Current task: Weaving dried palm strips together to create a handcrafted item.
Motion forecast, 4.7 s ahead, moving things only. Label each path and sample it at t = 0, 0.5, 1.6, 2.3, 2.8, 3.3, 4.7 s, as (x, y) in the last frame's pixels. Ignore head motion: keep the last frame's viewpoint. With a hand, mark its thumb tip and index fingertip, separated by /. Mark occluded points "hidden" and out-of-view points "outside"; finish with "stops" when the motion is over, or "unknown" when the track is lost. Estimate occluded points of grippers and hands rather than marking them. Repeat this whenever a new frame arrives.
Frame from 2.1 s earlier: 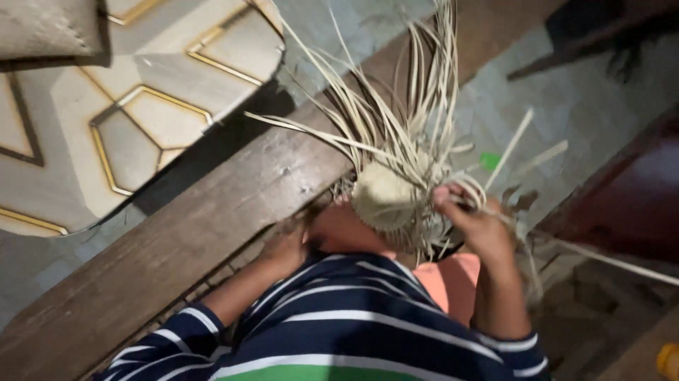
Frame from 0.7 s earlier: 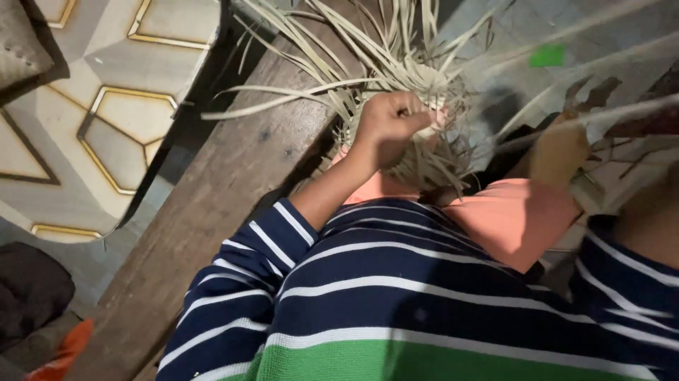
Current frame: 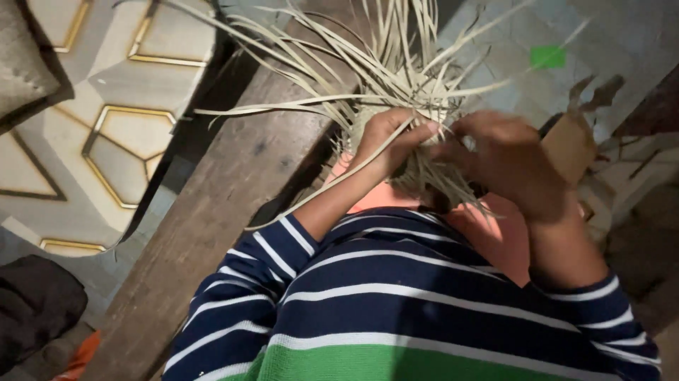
partly woven palm piece with loose strips: (407, 114) (399, 120) (397, 117) (402, 129) (398, 117) (409, 113) (409, 119)
left hand: (434, 126)/(422, 136) (239, 3)/(260, 12) outside (437, 96)/(443, 96) unknown
right hand: (433, 153)/(453, 144) (411, 174)/(438, 189) (406, 155)/(436, 170) (400, 157)/(430, 173) (409, 160)/(436, 176) (502, 127)/(473, 139) (436, 99)/(439, 104)

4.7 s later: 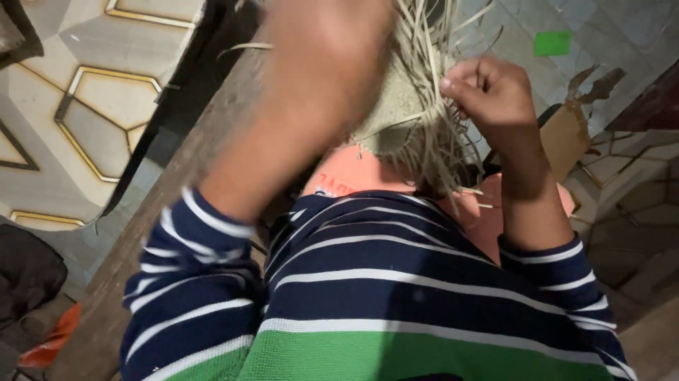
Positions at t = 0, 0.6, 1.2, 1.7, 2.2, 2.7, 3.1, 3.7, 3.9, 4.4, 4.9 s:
partly woven palm piece with loose strips: (416, 101) (408, 97) (400, 99) (402, 102) (394, 99) (402, 105) (408, 105) (399, 107) (405, 108) (443, 111) (496, 57)
left hand: (357, 28)/(365, 31) (379, 130)/(396, 130) (346, 158)/(376, 153) (417, 135)/(417, 133) (409, 139)/(414, 134) (405, 129)/(410, 127) (411, 135)/(414, 133) (343, 173)/(328, 166) (337, 171)/(335, 168) (412, 127)/(389, 111) (464, 10)/(459, 15)
right hand: (445, 80)/(447, 86) (432, 107)/(424, 68) (428, 107)/(427, 78) (431, 115)/(427, 84) (404, 111)/(406, 122) (420, 153)/(427, 143) (435, 170)/(440, 162) (437, 151)/(451, 133) (420, 165)/(425, 149) (448, 160)/(460, 170) (460, 106)/(483, 104)

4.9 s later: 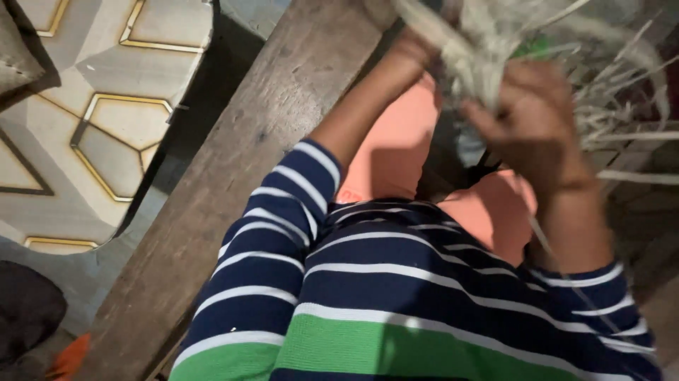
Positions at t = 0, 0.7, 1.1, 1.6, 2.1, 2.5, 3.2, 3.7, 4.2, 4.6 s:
partly woven palm piece with loose strips: (490, 53) (438, 80) (429, 94) (422, 91) (428, 87) (437, 85) (429, 81) (417, 66) (416, 65) (411, 63)
left hand: (457, 12)/(452, 18) (430, 79)/(425, 82) (425, 84)/(420, 83) (409, 83)/(391, 95) (432, 98)/(424, 87) (422, 85)/(421, 82) (423, 89)/(421, 84) (423, 75)/(421, 46) (416, 75)/(418, 33) (422, 70)/(422, 41)
right hand: (460, 100)/(482, 96) (400, 133)/(430, 145) (443, 130)/(448, 127) (404, 130)/(414, 135) (406, 139)/(416, 136) (516, 201)/(469, 176) (461, 90)/(454, 86) (432, 75)/(433, 76) (426, 72)/(430, 62) (424, 67)/(431, 78)

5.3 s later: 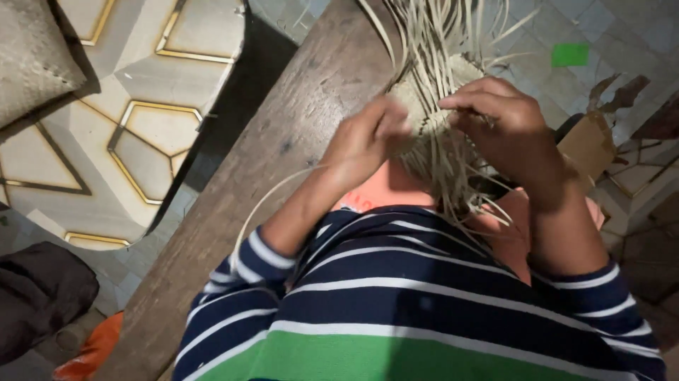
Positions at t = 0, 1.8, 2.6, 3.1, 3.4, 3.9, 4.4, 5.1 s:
partly woven palm piece with loose strips: (433, 104) (418, 113) (442, 118) (439, 118) (431, 122) (434, 123) (434, 122) (423, 127)
left hand: (406, 131)/(402, 117) (288, 26)/(348, 17) (433, 118)/(421, 129) (445, 139)/(444, 129) (429, 142)/(433, 135) (443, 132)/(437, 144) (441, 133)/(440, 141) (427, 152)/(425, 156)
right hand: (451, 118)/(442, 105) (456, 113)/(455, 111) (459, 118)/(455, 106) (448, 144)/(446, 150) (435, 155)/(438, 162) (455, 153)/(452, 160) (459, 143)/(458, 160) (445, 140)/(434, 110)

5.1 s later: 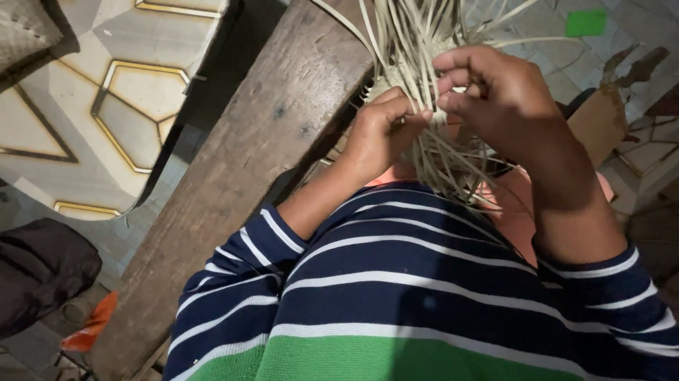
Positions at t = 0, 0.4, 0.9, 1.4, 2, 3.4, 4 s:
partly woven palm piece with loose strips: (424, 87) (420, 91) (418, 102) (412, 101) (417, 101) (425, 88) (432, 92)
left hand: (428, 116)/(426, 120) (413, 119)/(412, 124) (396, 115)/(384, 136) (403, 115)/(379, 139) (404, 121)/(406, 123) (423, 112)/(427, 111) (424, 100)/(423, 111)
right hand: (448, 99)/(437, 67) (440, 88)/(437, 84) (435, 104)/(435, 91) (430, 109)/(426, 104) (443, 103)/(438, 102) (444, 85)/(439, 92) (439, 140)/(437, 139)

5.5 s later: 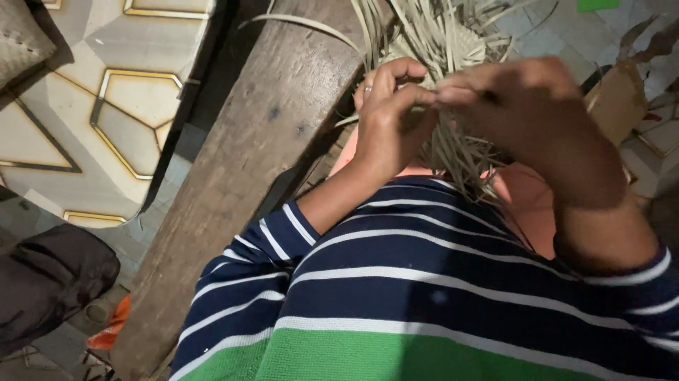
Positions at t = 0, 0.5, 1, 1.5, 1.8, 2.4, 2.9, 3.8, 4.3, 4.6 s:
partly woven palm piece with loose strips: (437, 72) (432, 74) (437, 78) (442, 82) (424, 73) (432, 75) (423, 75) (418, 73) (419, 82) (425, 73)
left hand: (436, 109)/(436, 107) (430, 103)/(436, 102) (433, 103)/(436, 102) (431, 98)/(430, 98) (417, 100)/(429, 104) (434, 93)/(443, 98) (415, 100)/(422, 106) (429, 109)/(433, 106) (442, 121)/(428, 126) (434, 116)/(428, 105)
right hand: (457, 92)/(454, 87) (442, 86)/(449, 94) (442, 133)/(438, 128) (651, 101)/(628, 93) (405, 150)/(411, 159) (453, 107)/(454, 108) (442, 111)/(442, 119) (433, 81)/(457, 89) (423, 48)/(428, 45) (462, 117)/(461, 123)

